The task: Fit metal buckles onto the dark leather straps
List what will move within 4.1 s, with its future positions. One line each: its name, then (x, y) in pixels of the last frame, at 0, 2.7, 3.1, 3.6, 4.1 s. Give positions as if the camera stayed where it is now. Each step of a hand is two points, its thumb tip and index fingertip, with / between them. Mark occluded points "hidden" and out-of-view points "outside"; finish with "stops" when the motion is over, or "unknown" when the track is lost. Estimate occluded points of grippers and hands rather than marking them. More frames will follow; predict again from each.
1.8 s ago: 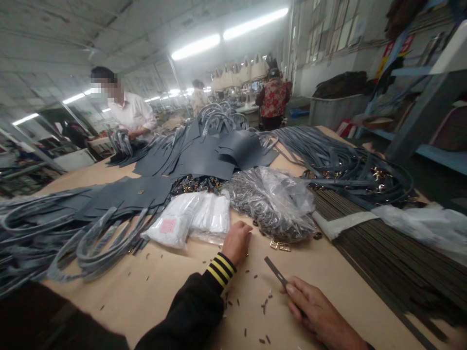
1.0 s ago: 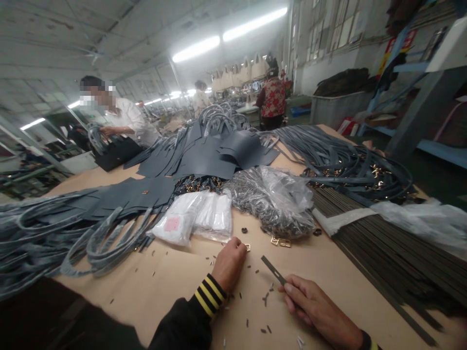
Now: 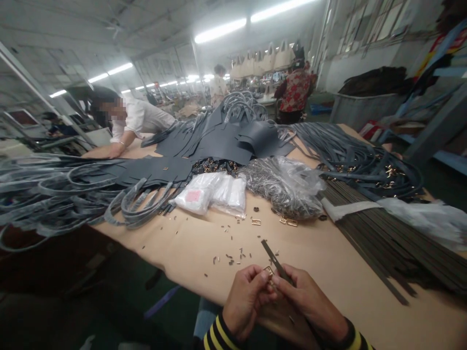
dark leather strap: (293, 290) (291, 315) (295, 319) stops
gold metal buckle: (268, 272) (268, 311) (270, 306) (273, 309) (272, 309)
left hand: (272, 270)/(270, 279) (274, 311)/(266, 310) (273, 307)/(268, 316) (275, 308)/(272, 320) (275, 308)/(270, 316)
right hand: (269, 275)/(271, 284) (266, 308)/(268, 319) (269, 310)/(274, 316) (274, 307)/(278, 319) (272, 308)/(277, 318)

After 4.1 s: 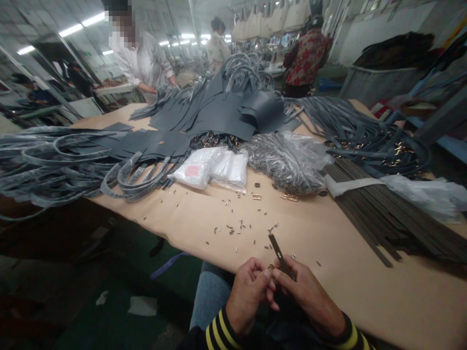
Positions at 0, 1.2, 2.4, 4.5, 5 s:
dark leather strap: (292, 276) (293, 287) (285, 288) hidden hidden
gold metal buckle: (271, 269) (273, 275) (282, 286) hidden hidden
left hand: (274, 268)/(268, 275) (270, 269)/(266, 275) (287, 285)/(279, 287) unknown
right hand: (271, 269)/(274, 276) (290, 287)/(284, 305) (280, 285)/(289, 298) unknown

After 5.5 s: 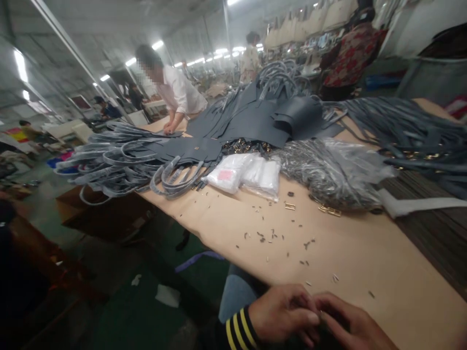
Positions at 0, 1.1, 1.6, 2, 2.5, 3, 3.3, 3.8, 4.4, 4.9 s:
dark leather strap: hidden (318, 303) (327, 318) (335, 317) (388, 288) (319, 234) (323, 231) (332, 234) (339, 244) (341, 245)
gold metal buckle: hidden (316, 300) (317, 310) (318, 303) (306, 262) (290, 239) (289, 237) (299, 257) (303, 267) (302, 267)
small dark keeper loop: (290, 193) (290, 193) (290, 193) (290, 193) (290, 193) (288, 192) (299, 208) (307, 257) (312, 269) (311, 268)
left hand: (323, 319)/(315, 315) (315, 306)/(317, 304) (329, 325)/(310, 304) (326, 311)/(311, 298) (308, 258)/(310, 268) (296, 231)/(293, 243) (294, 231)/(291, 242) (305, 253)/(301, 262) (312, 269)/(311, 274) (308, 270)/(311, 273)
right hand: (309, 312)/(310, 326) (318, 306)/(321, 312) (328, 322)/(334, 329) (336, 317)/(336, 324) (320, 268)/(314, 272) (286, 191)/(285, 191) (300, 209)/(299, 211) (307, 258)/(306, 259) (314, 266)/(312, 271) (313, 270)/(314, 273)

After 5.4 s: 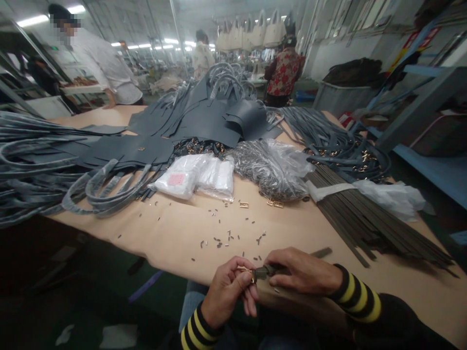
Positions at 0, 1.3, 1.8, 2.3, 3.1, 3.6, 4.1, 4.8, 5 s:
dark leather strap: (306, 257) (268, 282) (269, 280) (273, 282) (288, 231) (290, 232) (291, 237) stops
gold metal buckle: (247, 272) (252, 281) (259, 276) hidden hidden (254, 234) (246, 240) stops
small dark keeper loop: (261, 273) (264, 282) (267, 280) hidden hidden hidden (255, 240) stops
dark leather strap: hidden hidden hidden hidden hidden (314, 257) (269, 294) (264, 298) (266, 301)
left hand: (251, 274)/(252, 273) (256, 275)/(257, 281) (265, 287)/(266, 273) (276, 285)/(270, 283) (255, 233)/(255, 223) (257, 239)/(258, 229) (236, 246)/(241, 253) (259, 273)/(255, 285) (260, 273)/(257, 286)
right hand: (272, 280)/(269, 276) (267, 285)/(275, 304) (268, 280)/(267, 295) (283, 284)/(287, 299) (322, 202)/(318, 204) (331, 281)/(334, 290) (291, 318)/(296, 324) (263, 305)/(260, 308) (267, 310)/(263, 314)

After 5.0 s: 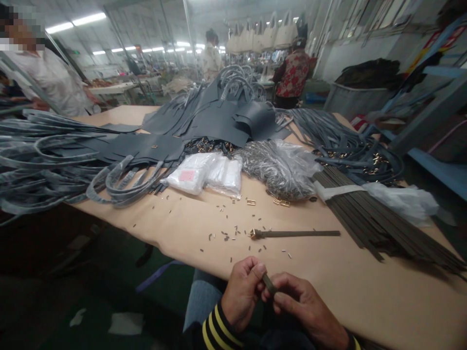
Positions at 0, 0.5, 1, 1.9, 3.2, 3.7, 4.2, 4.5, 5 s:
dark leather strap: (271, 288) (250, 281) (290, 284) (262, 284) (269, 279) (281, 280) (281, 279) (277, 275) (306, 250)
left hand: (267, 262)/(264, 274) (195, 243)/(192, 249) (257, 290)/(258, 293) (251, 270)/(256, 277) (248, 252)/(251, 258) (253, 246)/(251, 251) (259, 255)/(255, 258) (258, 254)/(254, 256) (260, 204)/(261, 211)
right hand: (273, 295)/(268, 300) (315, 310)/(309, 317) (277, 265)/(282, 274) (256, 283)/(262, 287) (258, 269)/(263, 276) (266, 262)/(264, 275) (283, 283)/(269, 262) (275, 275)/(262, 260) (292, 218)/(288, 231)

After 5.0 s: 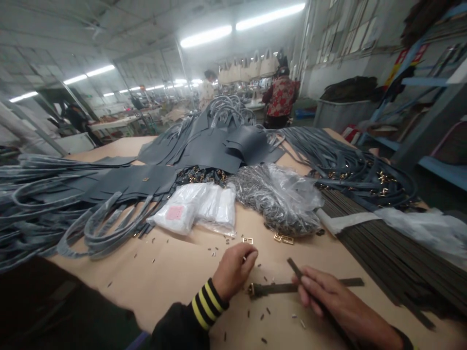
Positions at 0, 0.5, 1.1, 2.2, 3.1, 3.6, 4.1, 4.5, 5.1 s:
dark leather strap: (325, 311) (362, 261) (286, 331) (288, 304) (376, 238) (325, 210) (325, 210) hidden hidden
clear plastic bag of dark loops: (277, 199) (277, 199) (277, 199) (277, 199) (282, 199) (278, 194) (272, 200) (276, 198) (266, 171)
left hand: (256, 252)/(259, 259) (266, 227)/(266, 227) (261, 311)/(262, 303) (259, 262)/(265, 276) (277, 181)/(275, 175) (236, 128)/(239, 133) (197, 163)/(197, 162) (259, 198)/(260, 202) unknown
right hand: (298, 275)/(296, 292) (318, 232)/(316, 231) (278, 319)/(279, 346) (284, 293)/(295, 316) (331, 210)/(321, 218) (297, 173)/(296, 171) (287, 183)/(289, 178) (282, 145)/(281, 150) (289, 140)/(293, 143)

